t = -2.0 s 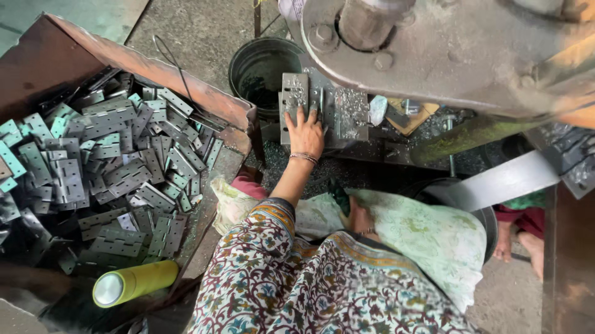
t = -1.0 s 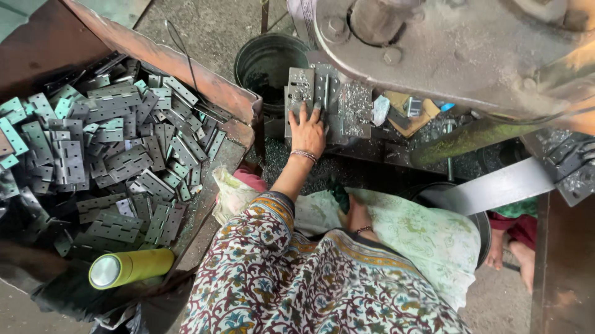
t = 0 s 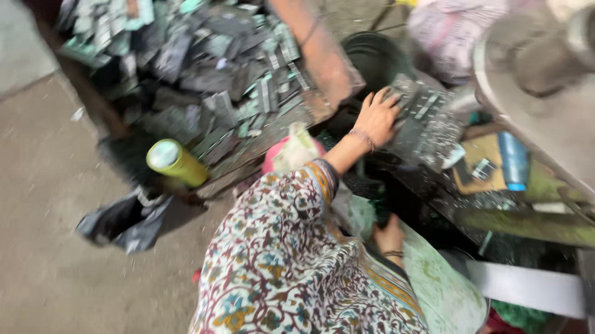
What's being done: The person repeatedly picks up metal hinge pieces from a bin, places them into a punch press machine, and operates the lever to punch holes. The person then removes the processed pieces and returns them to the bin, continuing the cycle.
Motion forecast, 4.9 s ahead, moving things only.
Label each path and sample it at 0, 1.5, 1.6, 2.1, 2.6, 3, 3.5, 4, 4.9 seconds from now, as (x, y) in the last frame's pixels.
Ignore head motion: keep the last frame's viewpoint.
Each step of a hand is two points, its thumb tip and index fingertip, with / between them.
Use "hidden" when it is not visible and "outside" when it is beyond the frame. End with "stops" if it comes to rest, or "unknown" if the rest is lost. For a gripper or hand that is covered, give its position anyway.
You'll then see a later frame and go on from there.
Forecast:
steel hinge with holes: hidden (309, 83) (367, 94) (408, 119) (415, 105) (421, 98) (417, 104) (421, 101) (414, 108)
left hand: (391, 124)/(399, 104) (310, 95)/(307, 72) (366, 105)/(366, 102) (393, 155)/(391, 146) (396, 147)/(394, 143) (398, 148)/(396, 144) (398, 138)/(393, 133) (398, 133)/(396, 130) (399, 131)/(398, 125)

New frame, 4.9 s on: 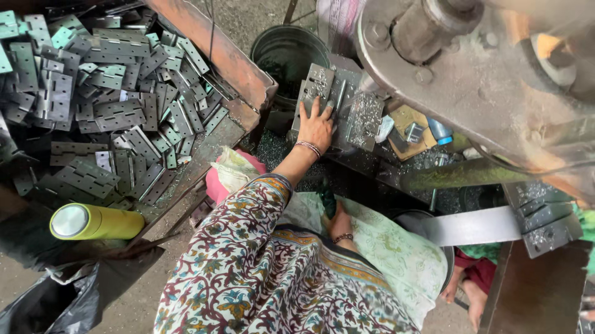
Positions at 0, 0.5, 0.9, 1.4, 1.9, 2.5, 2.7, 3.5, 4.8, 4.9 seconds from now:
bent lever with dark green wrapped grip: (327, 199) (330, 201) (330, 202) (339, 199) (337, 195) (336, 189) (336, 189) (327, 201) (336, 201) (335, 201)
steel hinge with holes: (339, 100) (348, 94) (340, 95) (338, 133) (350, 134) (342, 129) (340, 129) (335, 113) (340, 100) (341, 99)
left hand: (332, 125)/(330, 119) (337, 119)/(332, 115) (334, 121)/(329, 115) (327, 153)/(327, 144) (333, 137)/(329, 134) (333, 141)/(331, 129) (334, 149)/(330, 139) (332, 137)/(328, 131) (333, 122)/(332, 118) (335, 120)/(332, 117)
right hand: (324, 214)/(335, 202) (321, 215)/(333, 202) (327, 215)/(338, 201) (334, 213)/(347, 198) (356, 174)/(365, 163) (342, 160)/(345, 146) (344, 173)/(348, 156) (323, 213)/(338, 196) (333, 217)/(344, 199) (331, 216)/(344, 200)

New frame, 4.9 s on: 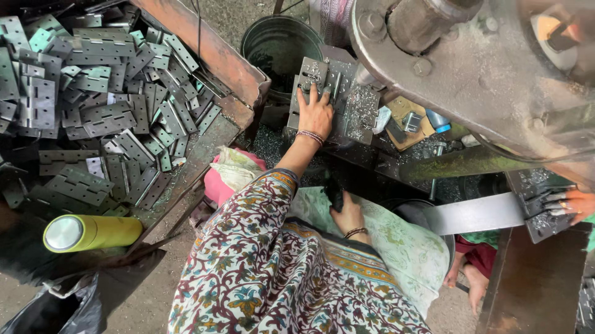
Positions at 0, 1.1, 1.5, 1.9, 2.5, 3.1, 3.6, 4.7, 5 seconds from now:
steel hinge with holes: (152, 189) (152, 189) (152, 189) (138, 188) (161, 125) (327, 118) (335, 96) (337, 77) (337, 77)
left hand: (330, 111)/(327, 108) (331, 122)/(330, 112) (227, 118)/(221, 106) (165, 184)/(160, 179) (169, 139)/(160, 125) (310, 121)/(312, 107) (329, 122)/(323, 115) (330, 115)/(324, 110) (330, 119)/(324, 116)

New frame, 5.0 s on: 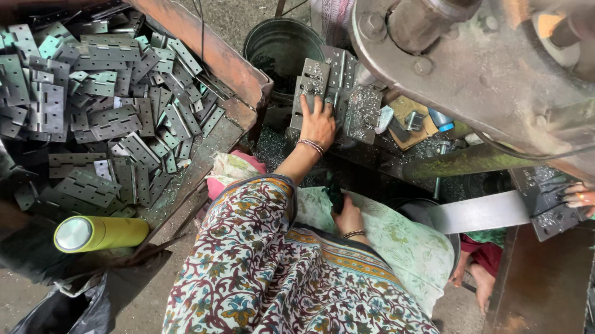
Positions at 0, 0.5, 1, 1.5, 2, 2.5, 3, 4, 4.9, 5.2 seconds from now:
steel hinge with holes: (339, 80) (340, 88) (340, 98) (332, 94) (340, 90) (340, 86) (337, 84) (339, 116) (343, 128) (344, 130)
left hand: (333, 122)/(327, 119) (327, 129)/(325, 124) (328, 124)/(327, 120) (326, 117)/(325, 112) (329, 120)/(328, 113) (327, 113)/(325, 108) (334, 114)/(326, 107) (332, 145)/(326, 136) (330, 146)/(326, 139) (331, 149)/(329, 143)

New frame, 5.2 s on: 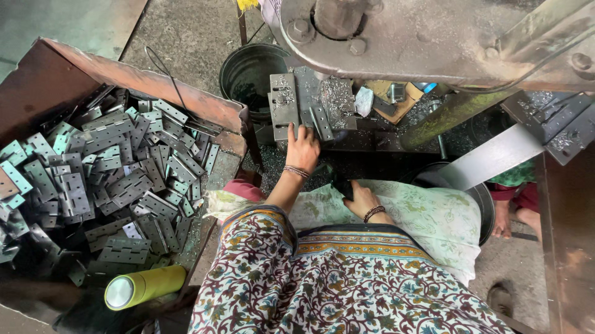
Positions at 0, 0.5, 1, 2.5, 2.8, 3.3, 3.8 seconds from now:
steel hinge with holes: (319, 123) (330, 126) (313, 128) (307, 103) (306, 99) (306, 96) (302, 90)
left hand: (315, 145)/(311, 140) (314, 131)/(312, 127) (304, 132)/(297, 121) (311, 127)/(307, 125) (307, 126)/(306, 121) (305, 116)/(304, 114) (306, 123)/(303, 121)
right hand: (345, 200)/(352, 182) (344, 149)/(348, 138) (325, 151)/(320, 133) (340, 205)/(347, 187) (340, 204)/(347, 187) (337, 206)/(344, 189) (344, 202)/(348, 181)

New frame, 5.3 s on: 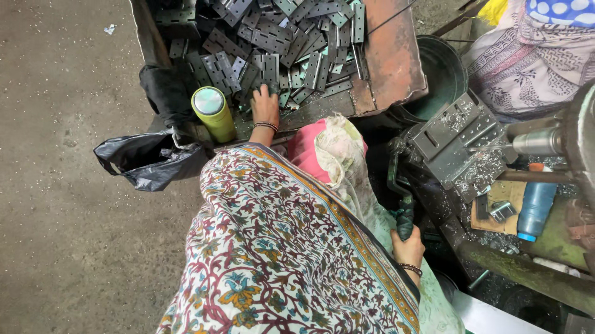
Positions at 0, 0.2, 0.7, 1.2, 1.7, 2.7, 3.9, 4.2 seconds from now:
bent lever with dark green wrapped grip: (404, 215) (404, 219) (403, 220) (401, 220) (401, 220) (404, 220) (384, 220) (393, 222)
steel hinge with holes: hidden (256, 112) (279, 102) (281, 97) (321, 54) (465, 155) (479, 140) (483, 140)
left hand: (272, 102)/(272, 101) (288, 109)/(289, 105) (281, 114)/(278, 98) (286, 110)/(277, 91) (317, 70)/(316, 46) (444, 169)/(439, 161) (447, 160)/(444, 156) (452, 158)/(449, 154)
right hand: (392, 231)/(406, 227) (393, 231)/(408, 226) (391, 234)/(407, 227) (390, 233)/(407, 227) (390, 232)/(411, 225) (393, 234)/(411, 230) (376, 228)/(395, 223) (382, 229)/(399, 225)

